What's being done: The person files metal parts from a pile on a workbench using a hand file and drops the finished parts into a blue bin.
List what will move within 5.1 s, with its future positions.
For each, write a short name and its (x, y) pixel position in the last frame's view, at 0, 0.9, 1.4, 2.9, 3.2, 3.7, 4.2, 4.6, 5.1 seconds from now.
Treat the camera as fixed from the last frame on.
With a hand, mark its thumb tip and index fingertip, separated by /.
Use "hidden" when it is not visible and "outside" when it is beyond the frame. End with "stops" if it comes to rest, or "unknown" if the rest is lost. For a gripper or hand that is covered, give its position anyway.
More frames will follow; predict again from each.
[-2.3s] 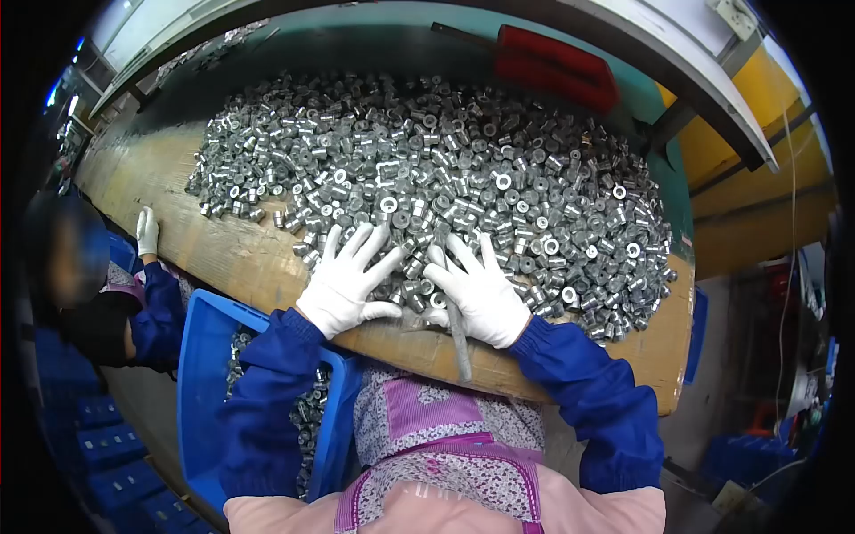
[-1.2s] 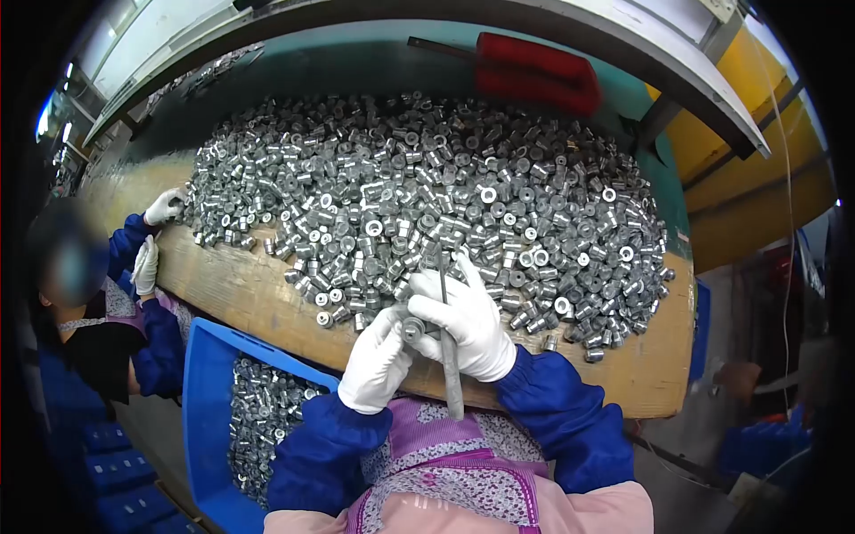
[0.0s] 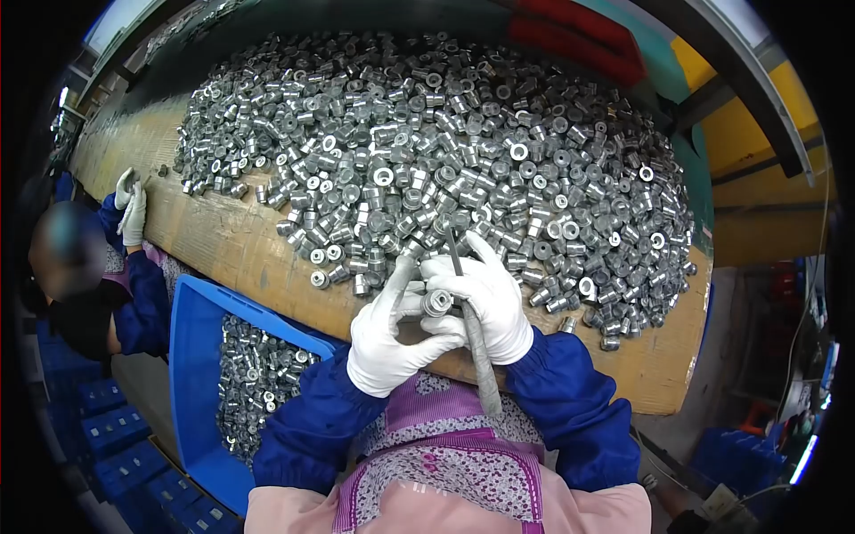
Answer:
grey hand file: (472, 324) (472, 324) (474, 323) (479, 319) (494, 325) (506, 339) (504, 337) (511, 326) (515, 326)
silver cylindrical metal part: hidden hidden (365, 221) (441, 304) (419, 289) (412, 284) stops
left hand: (459, 339)/(405, 253) (383, 257)/(379, 241) (389, 216)/(360, 217) (456, 317)/(438, 283) (432, 305)/(427, 265) (420, 292)/(420, 259) (420, 293)/(425, 267) (426, 304)/(424, 273) (428, 303)/(425, 270)
right hand: (424, 325)/(434, 280) (429, 313)/(434, 278) (438, 306)/(435, 283) (437, 321)/(448, 276) (446, 316)/(452, 261) (463, 315)/(452, 284) (458, 308)/(450, 295) (454, 309)/(441, 292) (467, 309)/(454, 286)

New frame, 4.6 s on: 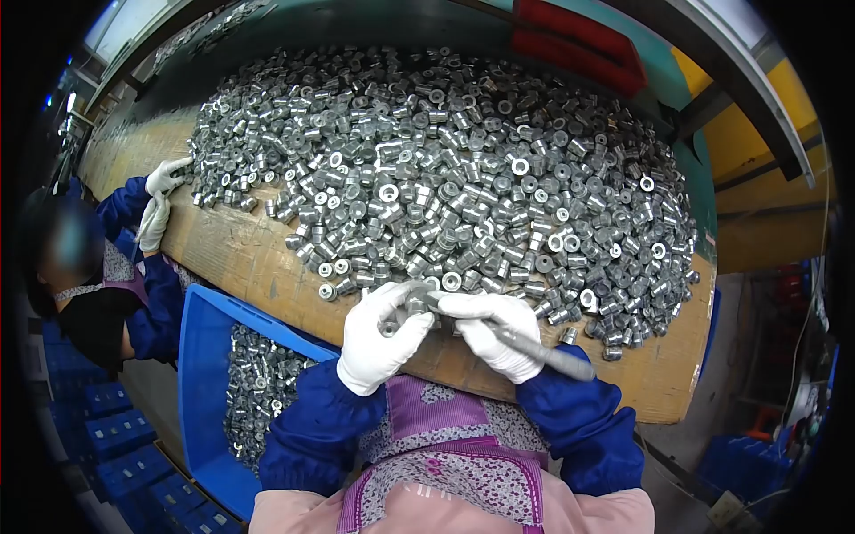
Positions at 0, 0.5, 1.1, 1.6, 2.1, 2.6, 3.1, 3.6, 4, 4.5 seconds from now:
grey hand file: (510, 338) (514, 338) (508, 337) (509, 333) (529, 315) (520, 319) (512, 337) (487, 336) (477, 336) (505, 348)
silver cylindrical metal part: (327, 291) (327, 291) (327, 291) (327, 291) (327, 291) (327, 291) (316, 288) (439, 310) (437, 326) (413, 303)
left hand: (428, 317)/(428, 287) (430, 316)/(428, 284) (426, 311)/(424, 283) (430, 317)/(423, 290) (412, 306)/(421, 289) (255, 331)/(237, 320) (326, 292)/(310, 282) (435, 324)/(431, 283) (445, 340)/(400, 270) (420, 309)/(411, 276)
right hand: (455, 322)/(443, 305) (468, 322)/(456, 300) (459, 324)/(450, 303) (455, 321)/(445, 304) (485, 290)/(464, 276) (467, 289)/(466, 256) (461, 301)/(451, 275) (448, 320)/(455, 287) (443, 330)/(446, 294) (450, 339)/(446, 283)

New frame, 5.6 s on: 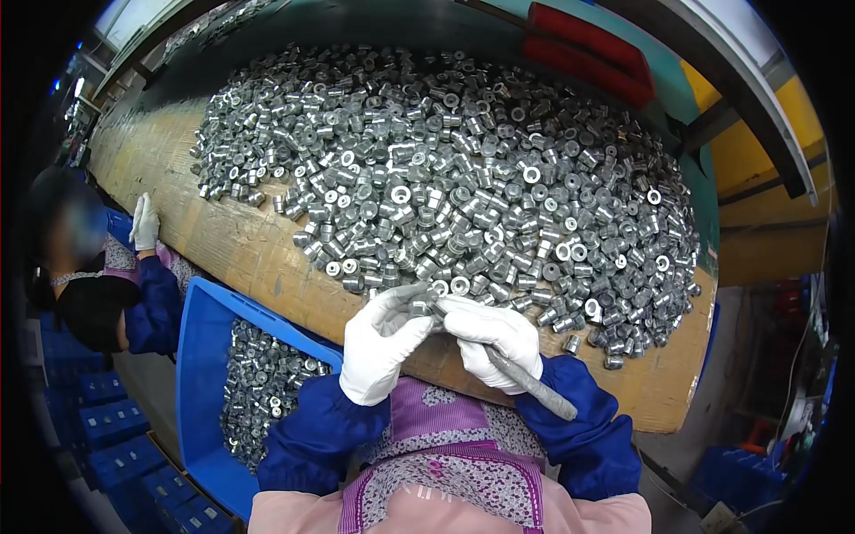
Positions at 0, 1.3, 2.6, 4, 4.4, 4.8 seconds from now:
grey hand file: (504, 363) (508, 355) (504, 366) (496, 396) (506, 368) (516, 355)
right hand: (462, 330)/(453, 318) (457, 331)/(448, 317) (455, 340)/(453, 327) (451, 356)/(438, 334) (459, 342)/(456, 326) (464, 333)/(462, 317)

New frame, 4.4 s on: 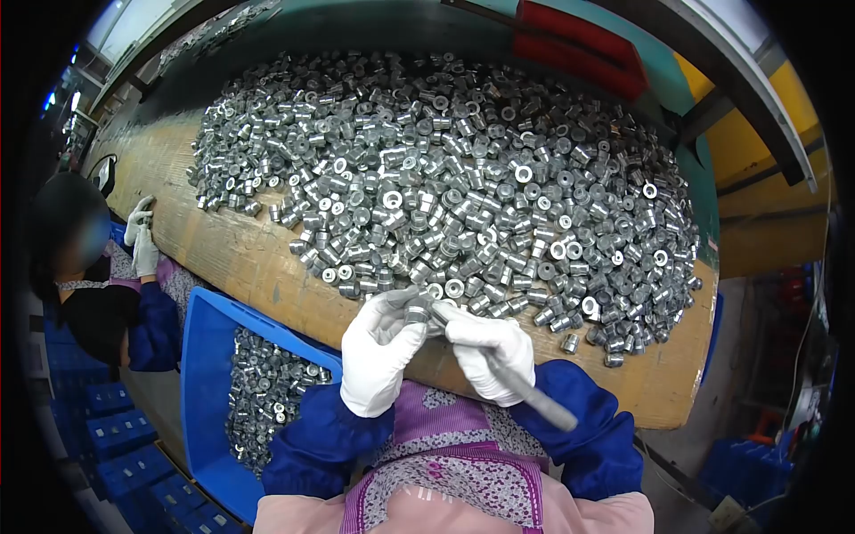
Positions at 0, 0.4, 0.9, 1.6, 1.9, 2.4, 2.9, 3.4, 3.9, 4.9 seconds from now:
grey hand file: (500, 370) (509, 356) (511, 339) (515, 344) (514, 349) (508, 348) (514, 333) (487, 346) (479, 351) (484, 353)
silver cylindrical metal part: hidden hidden hidden hidden hidden hidden hidden (404, 294) (435, 325) (446, 322)
left hand: (419, 326)/(407, 291) (422, 324)/(408, 291) (421, 330)/(410, 293) (420, 331)/(408, 290) (421, 330)/(408, 290) (424, 334)/(409, 295) (373, 281)/(374, 276) (420, 294)/(409, 282) (426, 326)/(425, 300) (413, 325)/(410, 281)
right hand: (452, 344)/(448, 330) (456, 336)/(453, 320) (470, 327)/(457, 312) (468, 332)/(453, 320) (468, 332)/(458, 323) (462, 331)/(448, 319) (469, 307)/(474, 258) (446, 318)/(452, 283) (441, 334)/(448, 302) (441, 337)/(446, 301)

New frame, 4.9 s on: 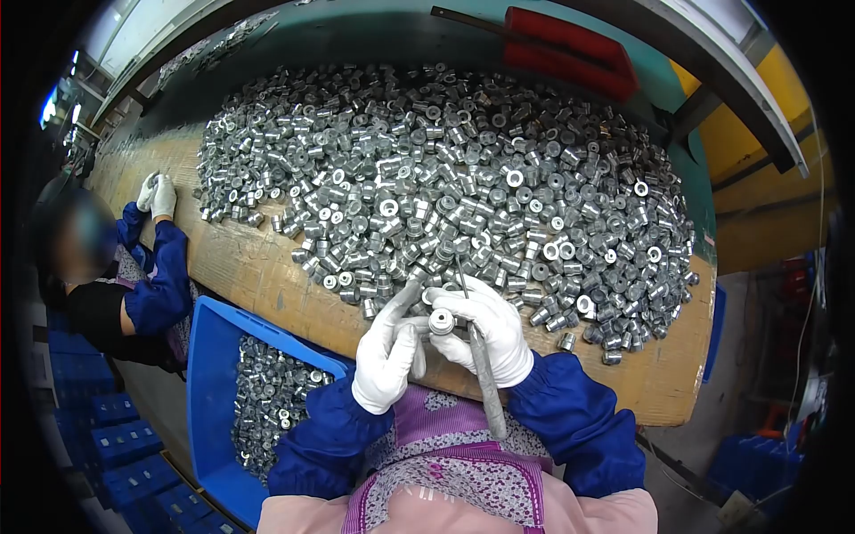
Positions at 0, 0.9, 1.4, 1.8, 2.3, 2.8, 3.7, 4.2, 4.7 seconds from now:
grey hand file: (478, 351) (492, 353) (495, 355) (483, 345) (473, 349) (478, 348) (499, 359) (492, 363) (508, 345)
silver cylindrical metal part: hidden hidden hidden (415, 307) (438, 330) (447, 322) (415, 308) stops
left hand: (409, 326)/(406, 284) (282, 322)/(273, 309) (386, 237)/(403, 204) (429, 318)/(385, 249) (455, 345)/(413, 273) (451, 345)/(413, 276) (417, 318)/(414, 287) (417, 320)/(411, 290) (423, 326)/(414, 296)
right hand: (436, 337)/(440, 302) (450, 326)/(432, 314) (446, 327)/(443, 311) (441, 328)/(447, 298) (436, 334)/(437, 301) (432, 339)/(442, 299) (450, 339)/(450, 316) (446, 338)/(444, 321) (448, 333)/(441, 309)

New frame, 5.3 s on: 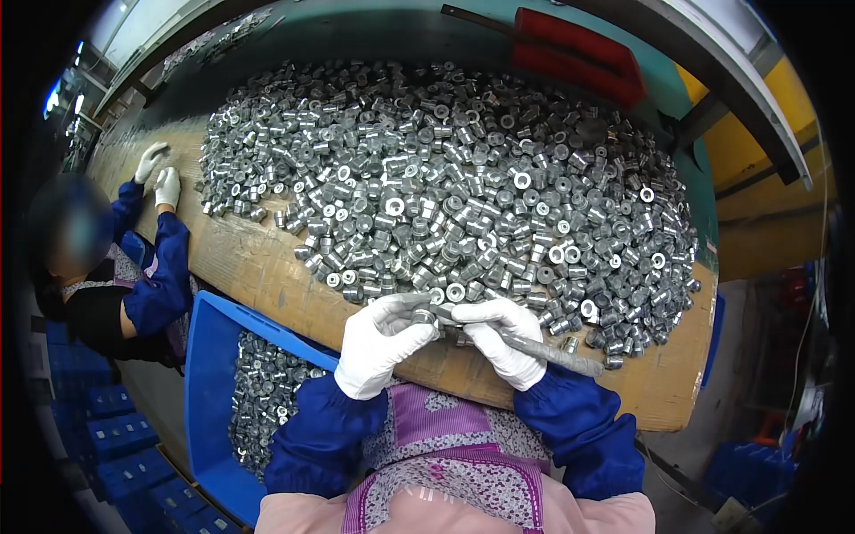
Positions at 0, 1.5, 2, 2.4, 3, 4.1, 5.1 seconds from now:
grey hand file: (518, 343) (525, 346) (492, 353) (482, 349) (479, 359) (484, 359) (486, 362)
silver cylindrical metal part: hidden hidden (436, 304) (447, 322) (448, 333) (447, 338) (443, 325)
left hand: (428, 331)/(425, 298) (384, 268)/(377, 253) (428, 299)/(441, 277) (450, 336)/(434, 280) (463, 343)/(423, 275) (450, 346)/(421, 277) (424, 307)/(430, 281)
right hand: (466, 330)/(459, 313) (466, 316)/(456, 299) (450, 325)/(463, 290) (447, 330)/(457, 299) (444, 341)/(450, 306) (445, 343)/(448, 307) (438, 348)/(442, 306)

